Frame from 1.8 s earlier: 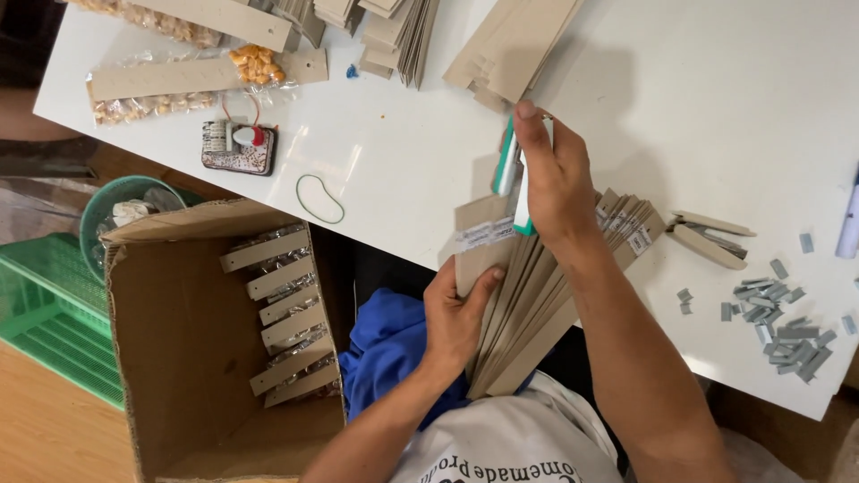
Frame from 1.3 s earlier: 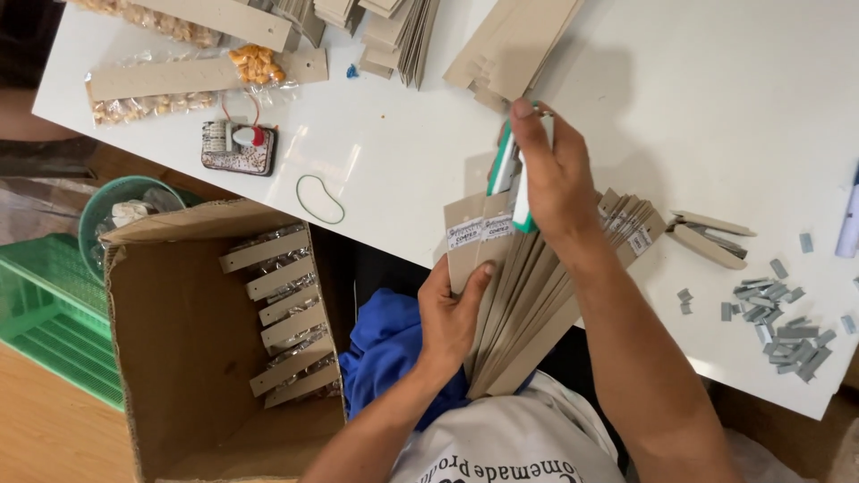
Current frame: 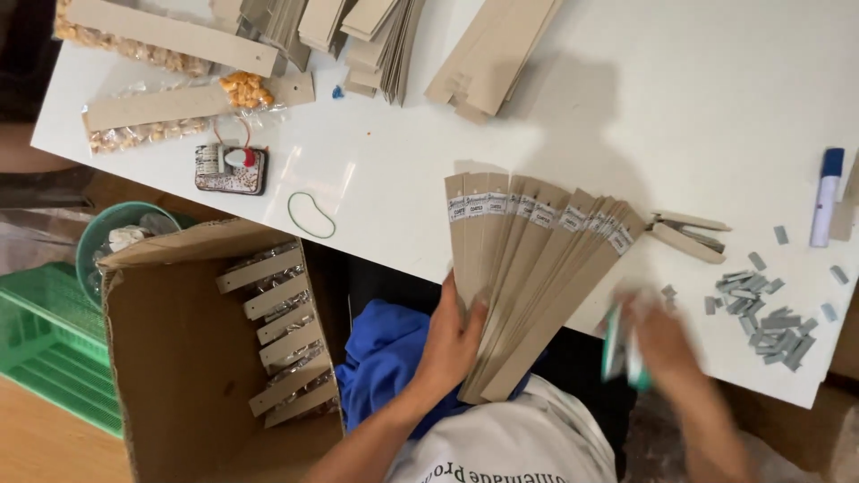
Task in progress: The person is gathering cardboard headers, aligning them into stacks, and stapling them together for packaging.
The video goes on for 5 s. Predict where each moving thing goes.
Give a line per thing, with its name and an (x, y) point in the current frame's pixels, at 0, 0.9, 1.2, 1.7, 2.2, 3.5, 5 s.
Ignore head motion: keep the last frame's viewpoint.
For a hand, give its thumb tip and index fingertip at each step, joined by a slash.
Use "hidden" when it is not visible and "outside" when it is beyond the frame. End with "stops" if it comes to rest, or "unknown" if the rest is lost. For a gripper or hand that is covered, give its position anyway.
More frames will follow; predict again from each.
green and white stapler: (623, 345) (615, 240) (611, 217) (647, 227) (647, 227) (647, 227) (606, 265)
stack of labelled cardboard headers: (526, 275) (496, 175) (489, 174) (481, 187) (462, 149) (424, 8) (424, 8)
stack of labelled cardboard headers: (494, 56) (494, 56) (494, 56) (494, 56) (494, 56) (516, 32) (423, 133)
left hand: (480, 301)/(465, 260) (448, 248)/(455, 180) (467, 245)/(441, 178) (471, 238)/(456, 185) (418, 163)/(443, 126) (415, 182)/(415, 154) (412, 209)/(377, 177)
right hand: (632, 288)/(604, 332) (585, 238)/(614, 230) (593, 224)/(621, 198) (485, 224)/(475, 153) (493, 190)/(510, 152) (471, 57)/(478, 41) (606, 252)/(605, 249)

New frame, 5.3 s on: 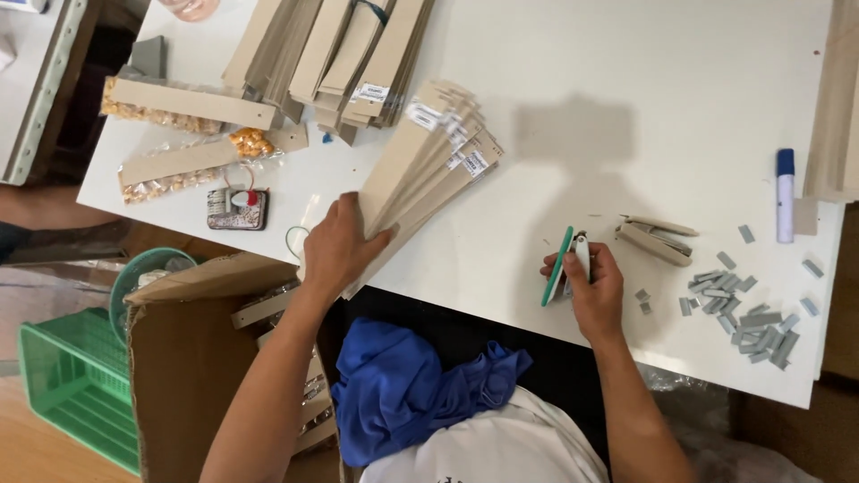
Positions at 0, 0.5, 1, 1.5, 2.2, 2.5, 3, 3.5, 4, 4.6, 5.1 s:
green and white stapler: (566, 264) (608, 236) (612, 207) (570, 199) (530, 186) (533, 188) (574, 181) (531, 196) (524, 190) stops
stack of labelled cardboard headers: (429, 199) (483, 266) (504, 285) (515, 283) (496, 288) (497, 290) (483, 292) (476, 290) (474, 287) (481, 285) (484, 286)
stack of labelled cardboard headers: (400, 164) (403, 206) stops
left hand: (393, 237)/(356, 206) (451, 310)/(436, 286) (468, 341)/(473, 284) (508, 324)/(496, 280) (497, 321)/(496, 302) (499, 313)/(501, 307) (490, 309)/(489, 298) (489, 309)/(482, 290) (482, 299)/(474, 284) (482, 301)/(475, 284) (476, 302)/(475, 290)
right hand: (568, 254)/(568, 253) (602, 230)/(613, 216) (601, 204)/(617, 181) (564, 196)/(566, 181) (521, 196)/(516, 178) (527, 192)/(524, 168) (580, 147)/(584, 154) (545, 147)/(540, 184) (535, 141)/(532, 156) (532, 139)/(527, 159) (532, 127)/(545, 144)

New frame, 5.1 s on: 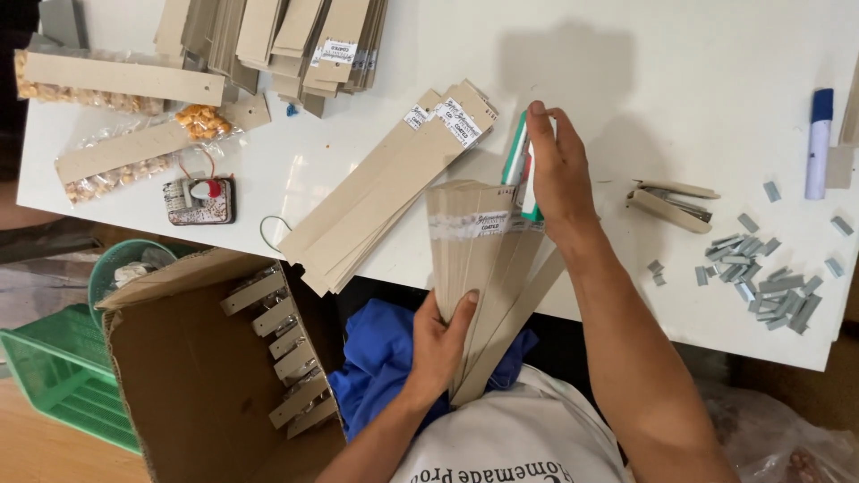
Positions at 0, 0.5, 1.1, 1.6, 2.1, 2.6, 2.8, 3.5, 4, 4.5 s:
green and white stapler: (522, 166) (517, 171) (515, 171) (505, 168) (514, 166) (506, 168) (512, 168) (506, 163) (501, 167) (490, 170)
left hand: (473, 294)/(472, 279) (475, 294)/(477, 285) (474, 296)/(480, 292) (475, 294)/(473, 282) (471, 300)/(479, 289) (475, 299)/(467, 278) (464, 300)/(475, 299) (463, 299)/(467, 305) (457, 301)/(464, 319) (467, 299)/(472, 296)
right hand: (532, 95)/(545, 107) (531, 105)/(523, 132) (520, 98)/(536, 109) (514, 100)/(525, 112) (524, 96)/(524, 127) (527, 99)/(524, 149) (531, 99)/(528, 145) (522, 100)/(510, 127) (515, 98)/(511, 150) (501, 101)/(477, 141)

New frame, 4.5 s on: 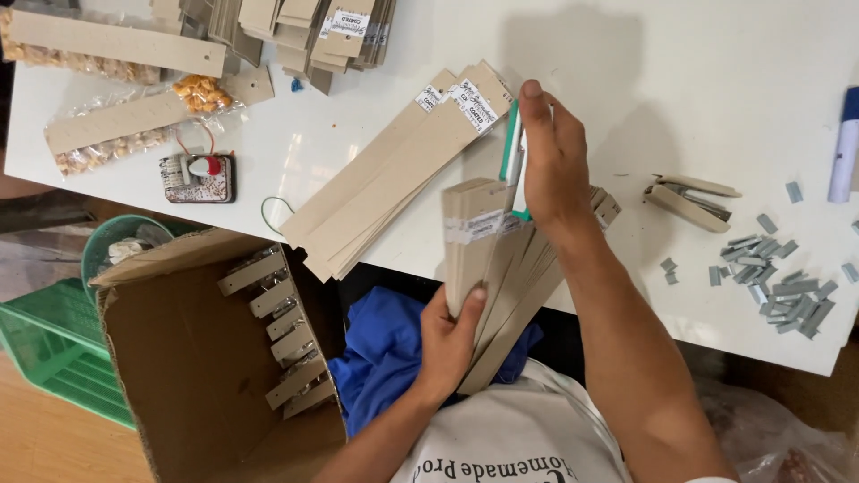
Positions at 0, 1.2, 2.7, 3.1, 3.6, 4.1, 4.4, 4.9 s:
green and white stapler: (515, 157) (510, 151) (513, 153) (522, 151) (515, 149) (508, 156) (491, 154) (493, 154)
left hand: (477, 290)/(482, 287) (464, 289)/(474, 298) (481, 288)/(475, 269) (469, 288)/(478, 276) (472, 285)/(469, 269) (465, 289)/(481, 274) (475, 285)/(475, 275) (473, 284)/(471, 273)
right hand: (534, 81)/(501, 124) (525, 75)/(526, 126) (535, 78)/(542, 139) (545, 75)/(549, 132) (538, 74)/(539, 130) (521, 78)/(532, 138) (506, 83)/(510, 139) (509, 80)/(517, 136)

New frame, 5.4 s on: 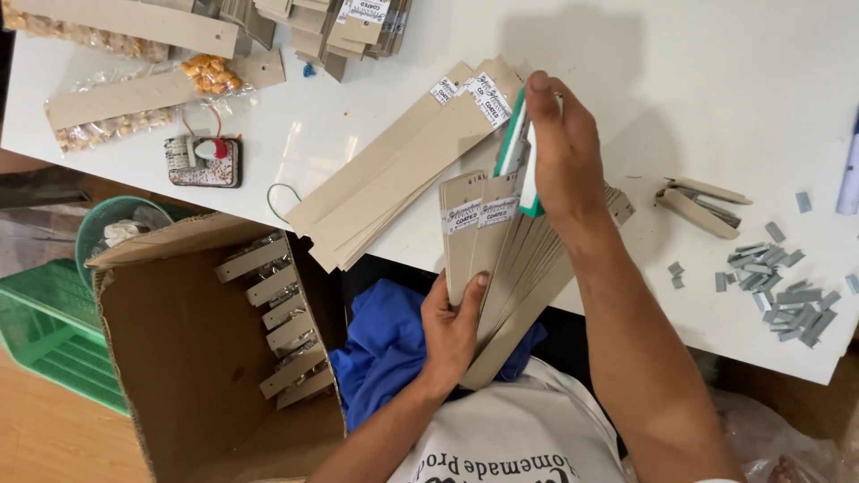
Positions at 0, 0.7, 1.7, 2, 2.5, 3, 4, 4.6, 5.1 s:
green and white stapler: (519, 150) (516, 150) (509, 149) (498, 146) (493, 145) (467, 156) (567, 366) (435, 205) (490, 234)
stack of labelled cardboard headers: (507, 271) (506, 271) (512, 271) (500, 271) (507, 270) (509, 272) (541, 268) (355, 144) (416, 206)
stack of labelled cardboard headers: (401, 161) (401, 161) (401, 161) (401, 161) (401, 161) (401, 161) (401, 161) (427, 151) (509, 202)
left hand: (479, 279)/(482, 278) (477, 278)/(480, 265) (479, 285)/(478, 297) (475, 275)/(477, 265) (485, 276)/(486, 278) (490, 271)/(482, 287) (521, 317)/(489, 263) (352, 186)/(335, 140) (408, 234)/(405, 193)
right hand: (538, 78)/(527, 127) (533, 76)/(525, 126) (520, 65)/(536, 131) (511, 71)/(512, 126) (502, 71)/(505, 127) (476, 72)/(488, 132) (561, 312)/(551, 307) (414, 222)/(432, 193) (461, 243)/(468, 218)

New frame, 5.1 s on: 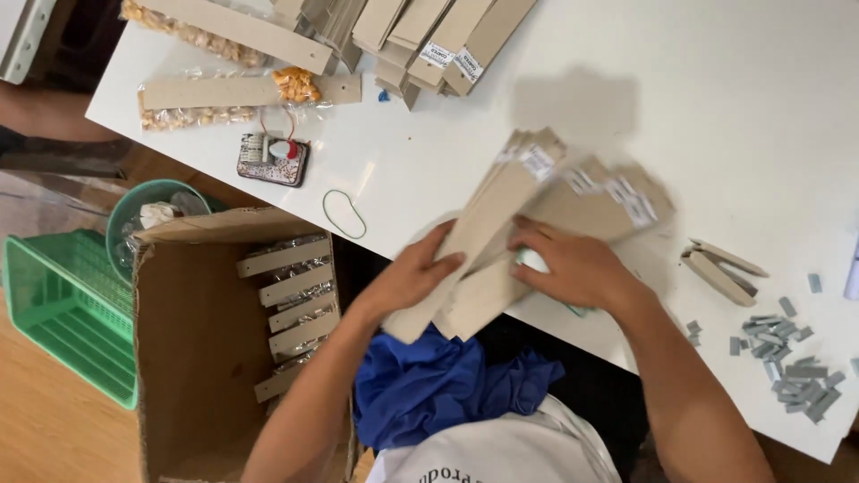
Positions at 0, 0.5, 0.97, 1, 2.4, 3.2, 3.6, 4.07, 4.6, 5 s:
green and white stapler: (537, 264) (551, 268) (605, 395) (603, 399) (596, 370) (711, 264) (698, 241) (684, 223) (815, 166) (640, 213)
stack of labelled cardboard headers: (476, 228) (406, 181) (401, 201) stops
stack of labelled cardboard headers: (544, 241) (548, 254) (555, 251) (553, 249) (540, 258) (560, 284) (548, 281) (555, 286) (630, 248) (556, 297)
left hand: (460, 254)/(458, 216) (401, 226)/(381, 191) (506, 308)/(516, 246) (506, 307)/(511, 246) (484, 294)/(460, 264) (498, 342)/(486, 302) (487, 342)/(495, 300) (510, 352)/(512, 302) (625, 287)/(605, 224) (560, 304)/(555, 279)
right hand: (511, 268)/(515, 248) (532, 275)/(537, 240) (584, 390)/(591, 375) (582, 394)/(589, 378) (576, 368)/(575, 363) (682, 252)/(691, 249) (680, 238)/(687, 218) (702, 200)/(677, 173) (775, 168)/(725, 138) (618, 198)/(609, 180)

